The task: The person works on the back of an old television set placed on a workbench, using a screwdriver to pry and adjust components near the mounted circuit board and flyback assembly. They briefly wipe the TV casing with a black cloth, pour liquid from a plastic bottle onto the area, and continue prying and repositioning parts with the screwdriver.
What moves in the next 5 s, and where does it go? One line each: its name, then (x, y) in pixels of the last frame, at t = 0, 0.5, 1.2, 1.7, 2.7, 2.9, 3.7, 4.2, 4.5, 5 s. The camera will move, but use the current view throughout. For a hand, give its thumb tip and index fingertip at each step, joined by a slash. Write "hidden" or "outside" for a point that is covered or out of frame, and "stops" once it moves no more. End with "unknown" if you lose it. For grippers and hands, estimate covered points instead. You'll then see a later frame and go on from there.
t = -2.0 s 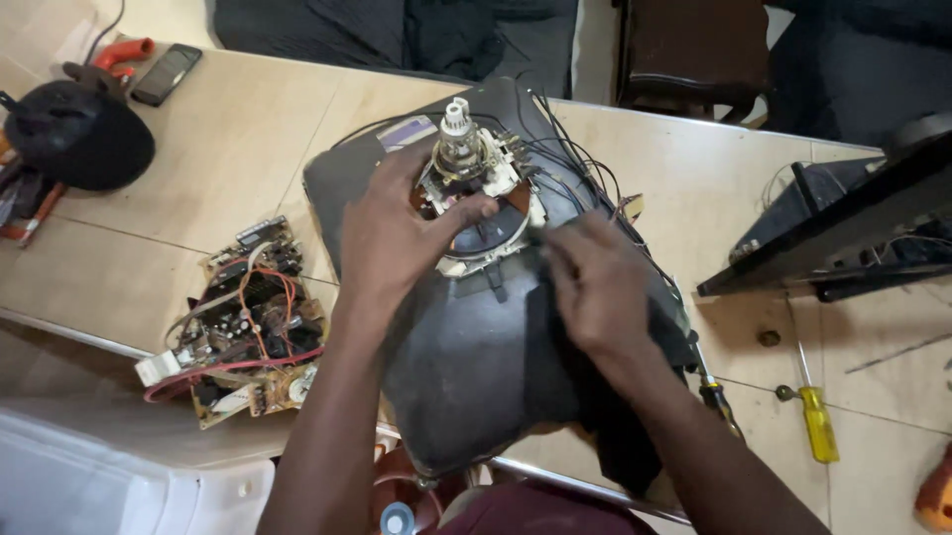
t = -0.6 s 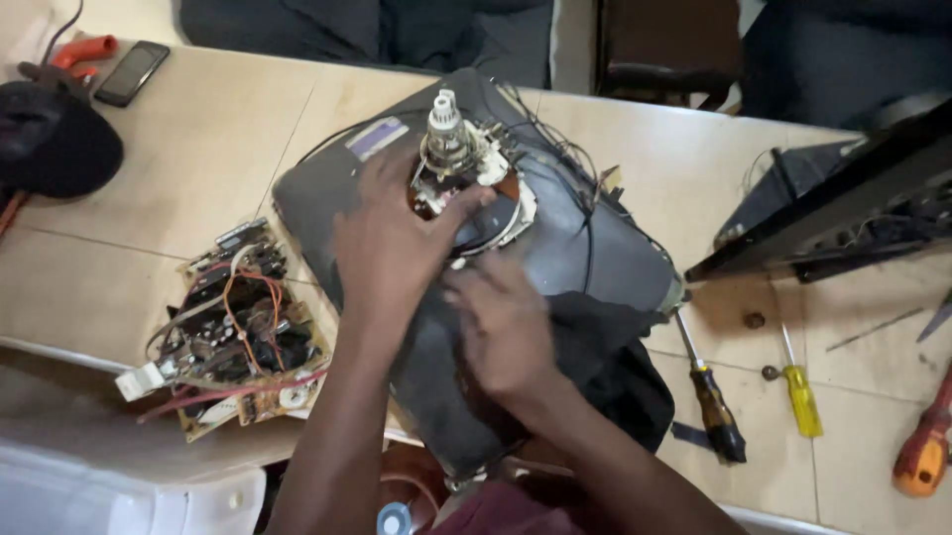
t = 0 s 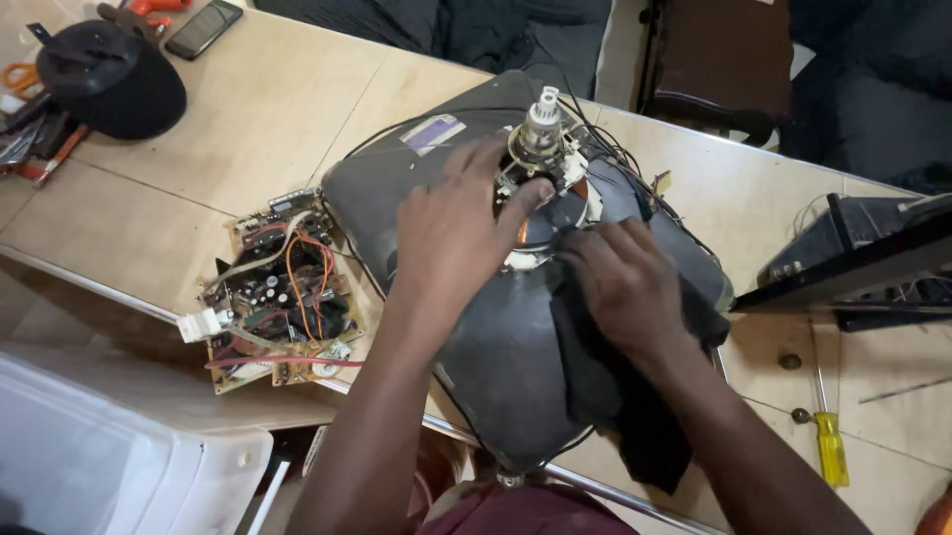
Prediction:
grey CRT picture tube with copper yoke: (524, 267) (521, 267) (526, 264) (530, 263) (530, 263) (530, 263) (530, 263) (527, 255) (524, 247) (535, 236)
black cloth: (632, 386) (605, 384) (636, 352) (615, 403) (667, 400) (662, 397) (610, 417) (628, 399) (611, 394) (601, 387)
thin metal prying tool: hidden hidden hidden hidden hidden hidden (713, 400) (725, 272) (715, 248) (719, 247)
left hand: (547, 188)/(506, 149) (535, 201)/(485, 173) (539, 198)/(487, 167) (491, 274)/(474, 225) (647, 472)/(640, 449) (629, 453)/(628, 431) (581, 380)/(562, 358) (595, 302)/(510, 240) (558, 292)/(496, 230) (544, 284)/(499, 213)
right hand: (556, 248)/(566, 237) (546, 259)/(541, 249) (533, 264)/(531, 267) (642, 376)/(641, 348) (579, 469)/(578, 448) (575, 461)/(572, 439) (729, 371)/(705, 380) (705, 264)/(687, 249) (676, 251)/(683, 239) (673, 253)/(680, 249)

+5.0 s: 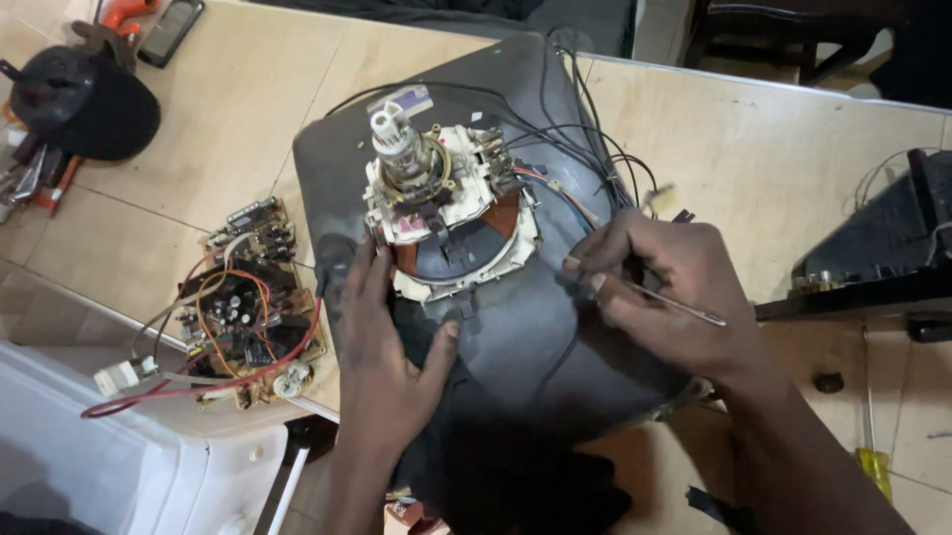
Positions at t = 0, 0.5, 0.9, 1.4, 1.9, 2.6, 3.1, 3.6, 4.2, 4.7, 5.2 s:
black cloth: (506, 461) (495, 464) (510, 464) (515, 458) (521, 457) (529, 452) (526, 451) (526, 456) (509, 468) (499, 479) (492, 483)
thin metal prying tool: (649, 293) (586, 352) (567, 354) (580, 340) (581, 359) (569, 368) (578, 362) (574, 363) (548, 381) (524, 385) (512, 398)
left hand: (452, 330)/(385, 255) (456, 333)/(373, 260) (477, 339)/(379, 276) (496, 339)/(390, 286) (498, 337)/(391, 285) (498, 338)/(391, 282) (500, 341)/(392, 284) (498, 340)/(392, 285) (475, 382)/(386, 295) (477, 392)/(408, 302) (471, 383)/(418, 303)
right hand: (587, 301)/(598, 294) (560, 352)/(549, 328) (539, 345)/(541, 329) (547, 330)/(550, 323) (551, 331)/(552, 314) (535, 345)/(539, 334) (545, 341)/(552, 331) (538, 349)/(549, 339) (523, 377)/(524, 367) (492, 379)/(502, 371) (482, 393)/(487, 387)

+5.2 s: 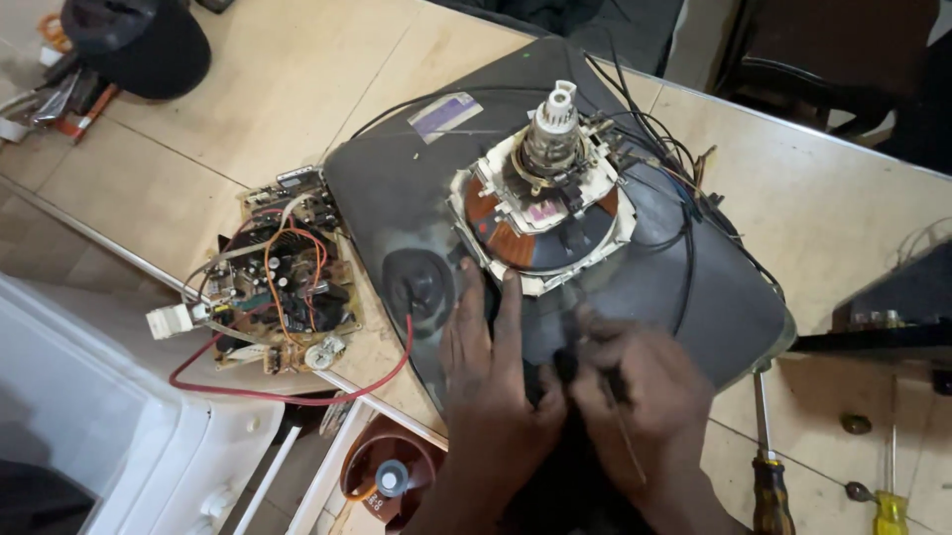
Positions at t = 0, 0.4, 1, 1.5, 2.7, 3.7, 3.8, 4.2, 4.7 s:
grey CRT picture tube with copper yoke: (553, 250) (557, 255) (559, 249) (562, 252) (565, 251) (563, 251) (571, 252) stops
black cloth: (573, 473) (577, 479) (565, 479) (580, 475) (583, 473) (583, 473) (590, 474) stops
thin metal prying tool: (607, 389) (605, 396) (596, 397) (615, 387) (623, 382) (628, 367) (624, 377) (632, 368) (631, 376)
right hand: (574, 380)/(582, 375) (577, 372)/(588, 370) (576, 379)/(584, 376) (587, 375)/(595, 371) (593, 357)/(595, 356) stops

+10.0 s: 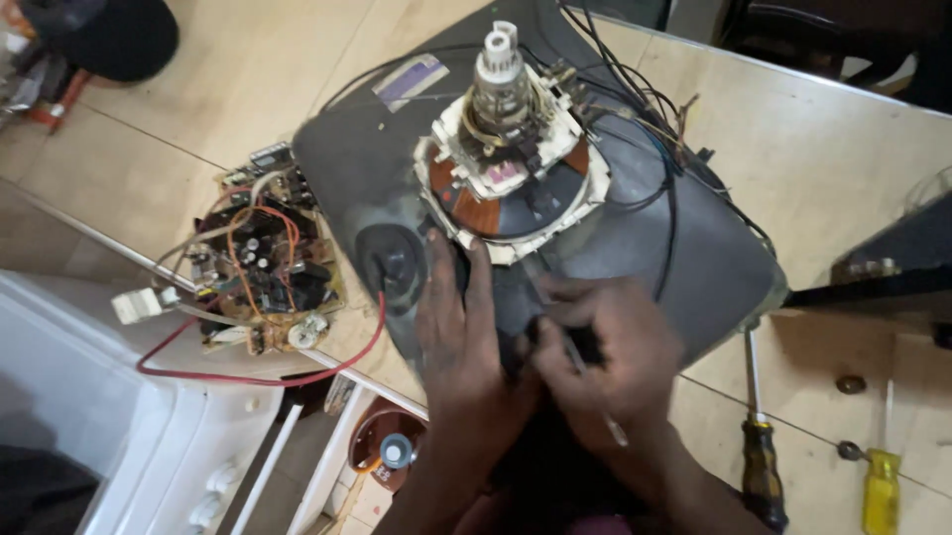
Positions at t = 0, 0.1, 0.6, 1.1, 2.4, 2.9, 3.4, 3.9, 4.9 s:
black cloth: (553, 446) (555, 444) (551, 441) (556, 441) (561, 447) (565, 446) (562, 449) (566, 452) (572, 457)
thin metal prying tool: (576, 354) (587, 342) (585, 335) (584, 344) (593, 344) (593, 339) (594, 339) (597, 341) (586, 341)

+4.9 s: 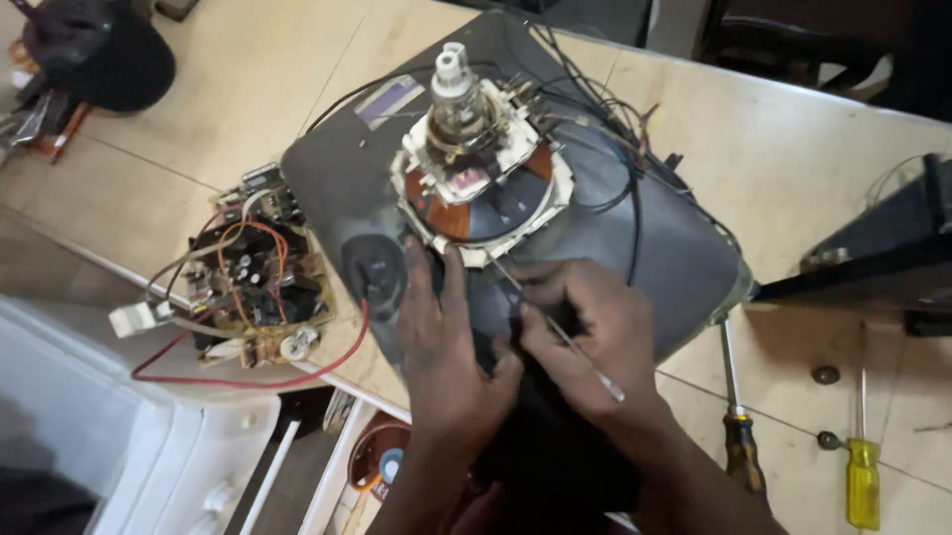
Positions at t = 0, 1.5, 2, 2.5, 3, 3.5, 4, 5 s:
black cloth: (553, 443) (568, 437) (556, 436) (556, 461) (535, 433) (528, 407) (553, 415) (551, 409)
thin metal prying tool: (558, 330) (596, 300) (624, 342) (679, 410) (726, 422) (576, 342) (578, 346) (589, 340)
left hand: (511, 344)/(454, 253) (512, 347)/(456, 253) (472, 379)/(441, 286) (518, 420)/(514, 315) (497, 353)/(512, 306) (519, 337)/(493, 264) (520, 332)/(504, 287) (518, 350)/(504, 297)
right hand: (532, 323)/(540, 313) (548, 290)/(567, 293) (593, 339)/(581, 323) (593, 393)/(595, 383) (758, 393)/(674, 401) (551, 331)/(553, 315) (550, 334)/(549, 321) (558, 335)/(555, 319)

